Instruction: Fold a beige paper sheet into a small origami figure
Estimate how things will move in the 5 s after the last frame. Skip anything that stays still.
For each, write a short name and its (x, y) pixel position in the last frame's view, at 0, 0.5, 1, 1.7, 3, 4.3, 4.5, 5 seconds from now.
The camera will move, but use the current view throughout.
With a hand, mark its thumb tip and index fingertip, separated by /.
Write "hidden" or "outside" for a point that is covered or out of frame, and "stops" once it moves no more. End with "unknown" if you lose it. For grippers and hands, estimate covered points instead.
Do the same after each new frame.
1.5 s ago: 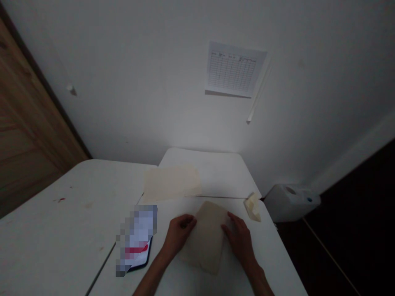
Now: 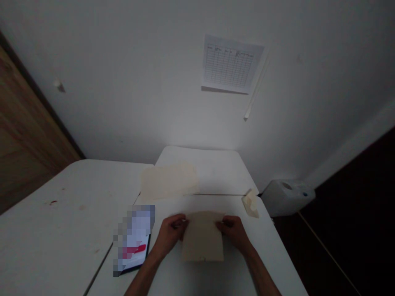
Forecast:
beige paper sheet: (203, 235) (202, 236) (204, 227) (206, 241) (207, 246) (208, 249) stops
left hand: (189, 222)/(190, 221) (187, 223)/(191, 226) (195, 234)/(195, 216) (203, 228)/(202, 233) (198, 225)/(196, 221) (199, 225)/(197, 224) stops
right hand: (217, 225)/(215, 225) (216, 220)/(211, 224) (215, 221)/(214, 216) (211, 225)/(212, 211) (209, 229)/(211, 218) (209, 225)/(209, 220) (208, 224)/(208, 225) (210, 224)/(209, 226)

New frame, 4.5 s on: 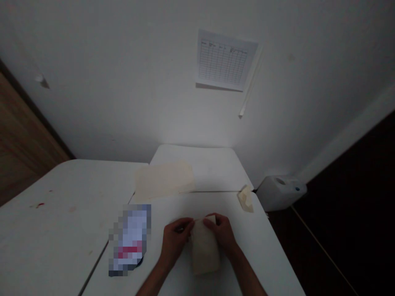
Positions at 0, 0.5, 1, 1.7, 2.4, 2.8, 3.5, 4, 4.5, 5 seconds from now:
beige paper sheet: (204, 244) (204, 245) (205, 244) (204, 248) (201, 249) (201, 242) (200, 235) stops
left hand: (195, 223)/(194, 221) (194, 223)/(193, 222) (194, 223)/(194, 223) (194, 224)/(194, 224) (192, 222)/(192, 223) (191, 219)/(193, 220) (189, 216)/(191, 217) stops

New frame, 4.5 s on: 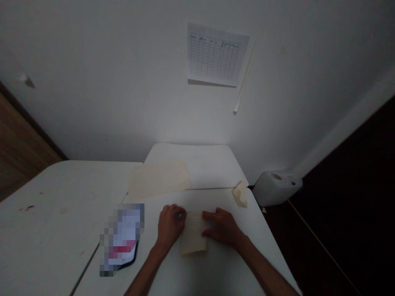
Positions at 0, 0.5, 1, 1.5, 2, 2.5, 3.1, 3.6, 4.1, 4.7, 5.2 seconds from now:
beige paper sheet: (193, 234) (194, 234) (195, 234) (195, 227) (195, 223) (193, 221) (193, 220) (193, 214) (197, 218) stops
left hand: (184, 212)/(185, 215) (184, 212)/(185, 214) (187, 226)/(192, 219) (185, 250)/(199, 234) (181, 244)/(189, 232) (180, 249)/(188, 238) (179, 247)/(186, 240) (185, 232)/(185, 229) (180, 229)/(189, 224) (195, 235)/(194, 228) (195, 236)/(194, 229)
right hand: (204, 236)/(203, 214) (205, 257)/(203, 219) (206, 261)/(203, 219) (205, 248)/(203, 222) (207, 235)/(203, 227) (195, 244)/(188, 235) (215, 231)/(210, 225) (215, 231)/(212, 232) (210, 243)/(202, 234) (209, 244)/(201, 235) (219, 225)/(216, 222)

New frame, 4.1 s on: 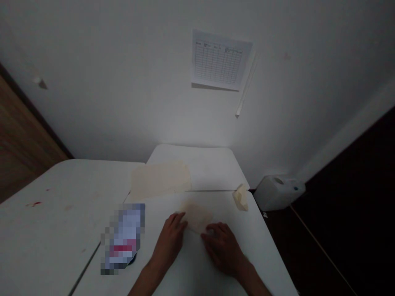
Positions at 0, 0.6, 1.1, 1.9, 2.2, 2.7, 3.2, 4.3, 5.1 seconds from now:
beige paper sheet: (197, 220) (198, 219) (199, 220) (198, 222) (200, 226) (199, 225) (199, 224) (213, 215) (202, 218)
left hand: (179, 230)/(189, 226) (194, 237)/(194, 230) (195, 238)/(194, 231) (192, 237)/(199, 222) (194, 240)/(199, 221) (186, 231)/(187, 220) (186, 229)/(188, 215) (184, 229)/(187, 215) (190, 242)/(201, 228)
right hand: (209, 245)/(202, 237) (209, 247)/(201, 237) (219, 228)/(216, 224) (206, 236)/(198, 222) (205, 240)/(203, 220) (211, 231)/(210, 217) (211, 229)/(211, 211) (206, 234)/(200, 228) (208, 233)/(213, 214)

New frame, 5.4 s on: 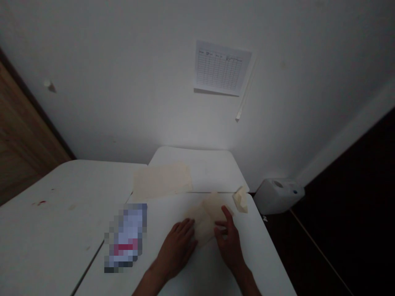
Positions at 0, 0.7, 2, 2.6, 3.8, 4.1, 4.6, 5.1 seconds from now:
beige paper sheet: (209, 219) (198, 228) (196, 233) (197, 233) (204, 228) stops
left hand: (194, 243)/(197, 232) (188, 253)/(192, 234) (177, 255)/(188, 250) (178, 252)/(187, 248) (198, 225)/(197, 227) (197, 225)/(197, 227) (197, 225)/(197, 224) (198, 226)/(201, 227)
right hand: (218, 228)/(223, 209) (208, 236)/(205, 235) (210, 252)/(203, 233) (211, 254)/(204, 232) (212, 254)/(206, 225) (210, 254)/(204, 233) stops

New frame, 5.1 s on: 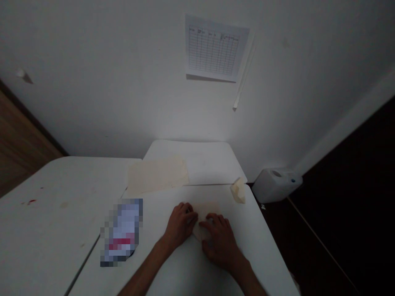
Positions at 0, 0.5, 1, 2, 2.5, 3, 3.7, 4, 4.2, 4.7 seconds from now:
left hand: (196, 217)/(199, 219) (196, 218)/(199, 220) (195, 218)/(198, 218) (191, 224)/(194, 222) (192, 219)/(193, 219) (192, 219)/(193, 220) (192, 221)/(198, 216) (193, 223)/(200, 219) (195, 227)/(200, 219) (199, 238)/(200, 219)

